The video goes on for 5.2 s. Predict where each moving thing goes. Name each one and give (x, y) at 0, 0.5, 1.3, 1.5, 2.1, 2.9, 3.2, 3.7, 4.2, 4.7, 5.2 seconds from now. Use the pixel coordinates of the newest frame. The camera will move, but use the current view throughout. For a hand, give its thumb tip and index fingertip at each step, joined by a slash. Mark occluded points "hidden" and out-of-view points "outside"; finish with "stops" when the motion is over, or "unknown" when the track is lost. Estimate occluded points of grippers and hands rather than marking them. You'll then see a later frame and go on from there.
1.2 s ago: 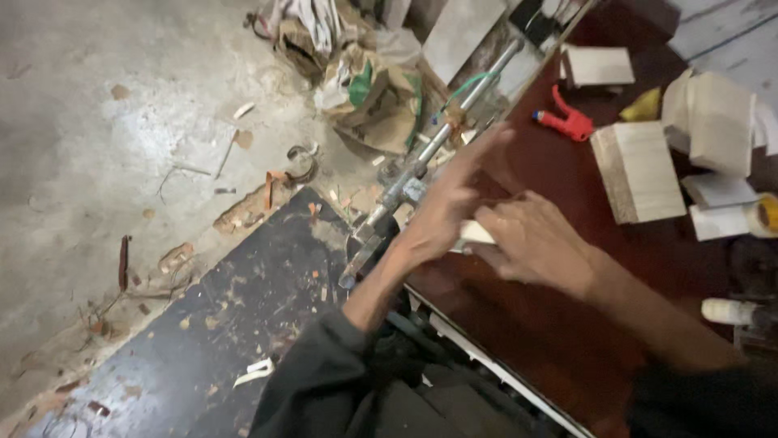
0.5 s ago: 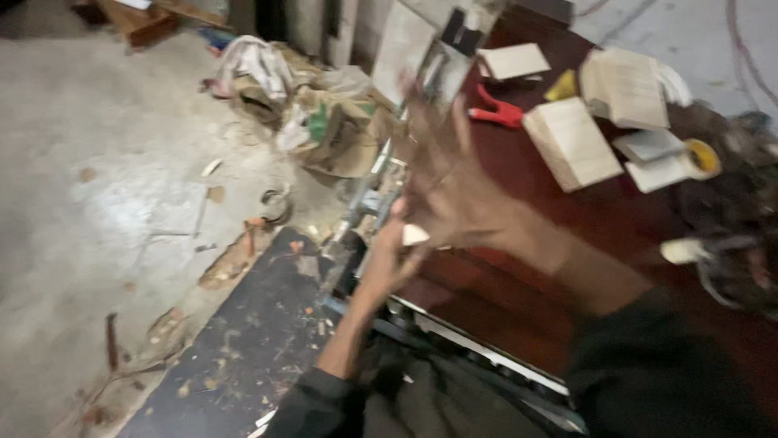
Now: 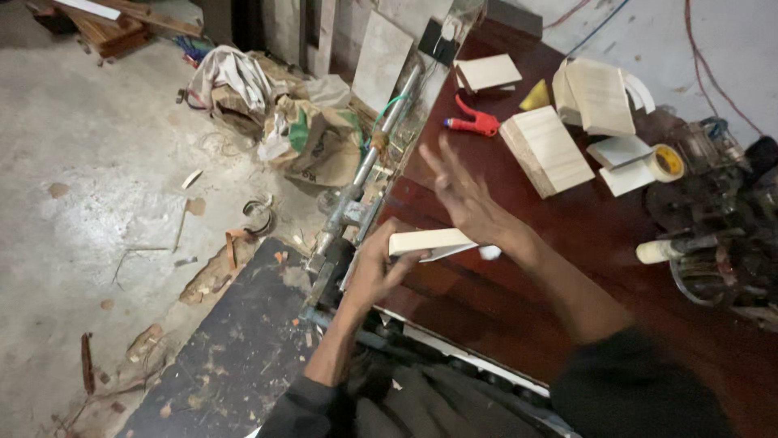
wooden panel with cream edge banding: (440, 245) (428, 247) (443, 240) (431, 240) (417, 249) (398, 247) (433, 254) (432, 250) (405, 245) (415, 243) (377, 237)
left hand: (421, 250)/(418, 239) (417, 239)/(417, 214) (420, 246)/(411, 236) (417, 245)/(409, 232) (412, 250)/(408, 224) (373, 208)/(392, 152) (407, 191)/(401, 161) (433, 203)/(417, 166) (494, 193)/(479, 101) (415, 192)/(404, 147) (570, 259)/(569, 156)
right hand: (442, 171)/(445, 122) (319, 240)/(282, 128) (547, 157)/(531, 100) (427, 201)/(425, 149) (355, 235)/(341, 127) (401, 257)/(409, 233) (423, 312)/(449, 290) (409, 242)/(425, 216) (401, 251)/(413, 233) (396, 248)/(404, 235) (398, 253)/(401, 237)

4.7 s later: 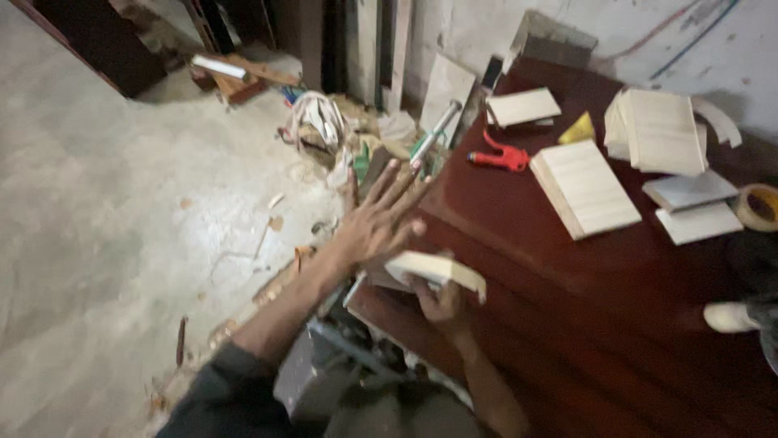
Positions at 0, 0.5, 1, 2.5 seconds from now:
wooden panel with cream edge banding: (428, 271) (389, 261) (403, 268) (409, 271)
left hand: (419, 219)/(419, 176) (531, 301)/(560, 189) (471, 264)/(466, 202) (338, 269)/(342, 262)
right hand: (407, 275)/(418, 262) (410, 280)/(412, 264) (411, 275)/(415, 258) (421, 267)/(425, 243)

